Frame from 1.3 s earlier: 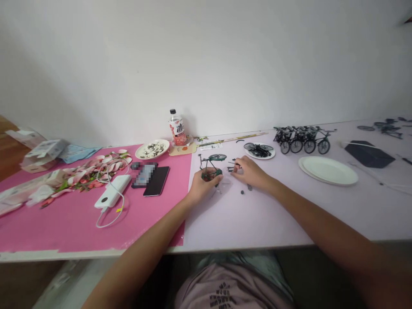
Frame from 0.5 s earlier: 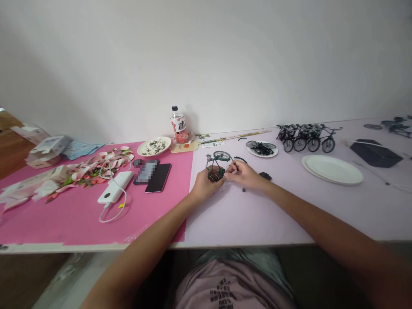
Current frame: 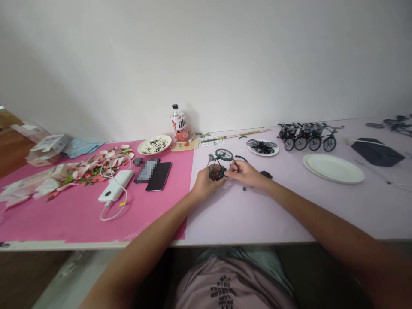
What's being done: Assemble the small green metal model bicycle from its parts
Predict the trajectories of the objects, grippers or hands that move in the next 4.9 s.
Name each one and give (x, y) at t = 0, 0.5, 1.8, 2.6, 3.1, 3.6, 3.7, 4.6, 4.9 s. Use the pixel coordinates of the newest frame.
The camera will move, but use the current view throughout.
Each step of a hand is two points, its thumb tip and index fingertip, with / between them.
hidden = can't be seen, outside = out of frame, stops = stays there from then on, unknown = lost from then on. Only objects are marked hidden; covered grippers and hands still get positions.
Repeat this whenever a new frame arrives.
small thin screwdriver: (235, 164) (235, 161) (233, 165) (232, 169) (233, 171) (233, 171) (233, 171) (240, 157) (240, 156)
right hand: (225, 173)/(236, 170) (225, 173)/(237, 169) (225, 175)/(237, 172) (226, 177)/(235, 176) (226, 178)/(233, 177) (226, 178)/(233, 178) (226, 179)/(233, 178) (232, 163)/(243, 165) (232, 163)/(242, 164)

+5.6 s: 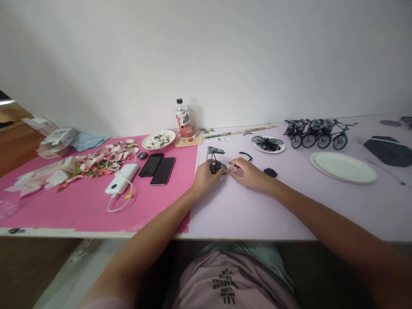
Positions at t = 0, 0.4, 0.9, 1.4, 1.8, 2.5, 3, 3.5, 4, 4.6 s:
green model bicycle frame: (214, 160) (214, 161) (206, 155) (205, 155) (202, 152) (199, 149) (208, 156) (214, 159) (215, 160) (217, 160)
small thin screwdriver: (234, 166) (233, 168) (233, 164) (229, 172) (229, 171) (235, 162) (240, 154) (239, 158) (241, 155) (242, 151)
left hand: (224, 169)/(219, 166) (225, 169)/(219, 166) (215, 162)/(210, 158) (215, 162)/(210, 158) (213, 158)/(207, 156) (210, 154)/(205, 153) (220, 163)/(215, 161) (227, 168)/(222, 165) (228, 171)/(222, 167) (227, 173)/(224, 166)
right hand: (232, 174)/(236, 173) (230, 176)/(235, 177) (231, 172)/(232, 173) (227, 184)/(228, 181) (226, 178)/(230, 179) (209, 179)/(213, 181) (228, 159)/(236, 161) (226, 162)/(237, 164) (224, 163)/(239, 162) (225, 165)/(241, 158)

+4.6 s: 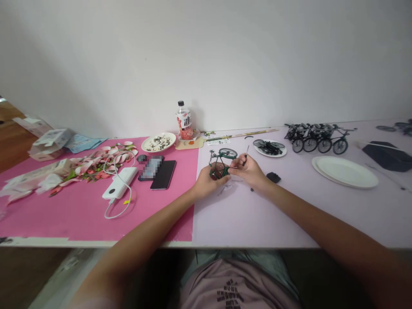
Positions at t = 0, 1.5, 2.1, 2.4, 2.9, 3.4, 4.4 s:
green model bicycle frame: (220, 164) (213, 159) stops
small thin screwdriver: (246, 154) (235, 164) (233, 165) (229, 166) (227, 166) (228, 166) hidden
left hand: (231, 177)/(227, 170) (223, 168)/(218, 164) stops
right hand: (229, 170)/(244, 162) (231, 165)/(231, 168) (229, 165)/(229, 169) (228, 167)/(227, 169) (227, 166)/(233, 171) (228, 167)/(231, 169) (229, 164)/(237, 176)

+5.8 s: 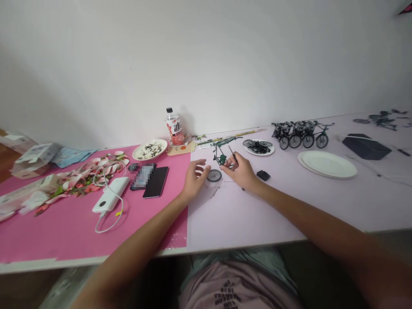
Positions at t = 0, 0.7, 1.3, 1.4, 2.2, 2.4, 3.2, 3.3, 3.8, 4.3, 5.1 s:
green model bicycle frame: (221, 153) (205, 163) (199, 160) (200, 160) (200, 161) (201, 161) (202, 163) (204, 164) (210, 166) stops
small thin screwdriver: (233, 154) (221, 164) (234, 154) (232, 157) (235, 155) (230, 159) (227, 161) (229, 159) (227, 162) stops
small black crank piece: hidden hidden (231, 166) (231, 166) (231, 166) (231, 166) (226, 172) (222, 171) hidden hidden hidden
left hand: (210, 166)/(206, 161) (216, 170)/(214, 169) (209, 165)/(207, 166) (209, 166)/(207, 166) (210, 166)/(208, 166) (210, 166)/(208, 166) (211, 169)/(209, 166) (213, 170)/(210, 167) (219, 175)/(215, 172) (219, 176)/(218, 170) (218, 175)/(218, 170)
right hand: (220, 167)/(234, 165) (217, 176)/(228, 173) (237, 166)/(237, 164) (236, 168)/(233, 166) (240, 162)/(239, 165) (231, 168)/(237, 168) (227, 174)/(236, 170) (223, 172)/(236, 168) (218, 171)/(236, 170) (218, 173)/(235, 173) (220, 174)/(225, 173)

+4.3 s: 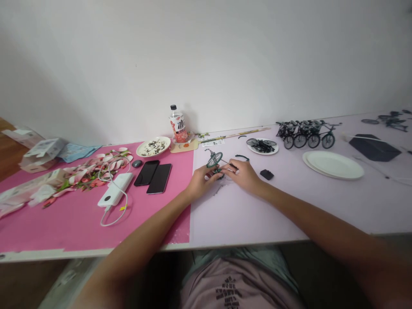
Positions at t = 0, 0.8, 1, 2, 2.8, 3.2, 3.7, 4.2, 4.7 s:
small thin screwdriver: (229, 164) (229, 162) (229, 163) (228, 168) (227, 170) stops
right hand: (221, 171)/(238, 172) (223, 172)/(228, 171) (223, 172)/(225, 171) (224, 173)/(235, 175) (224, 173)/(225, 175) stops

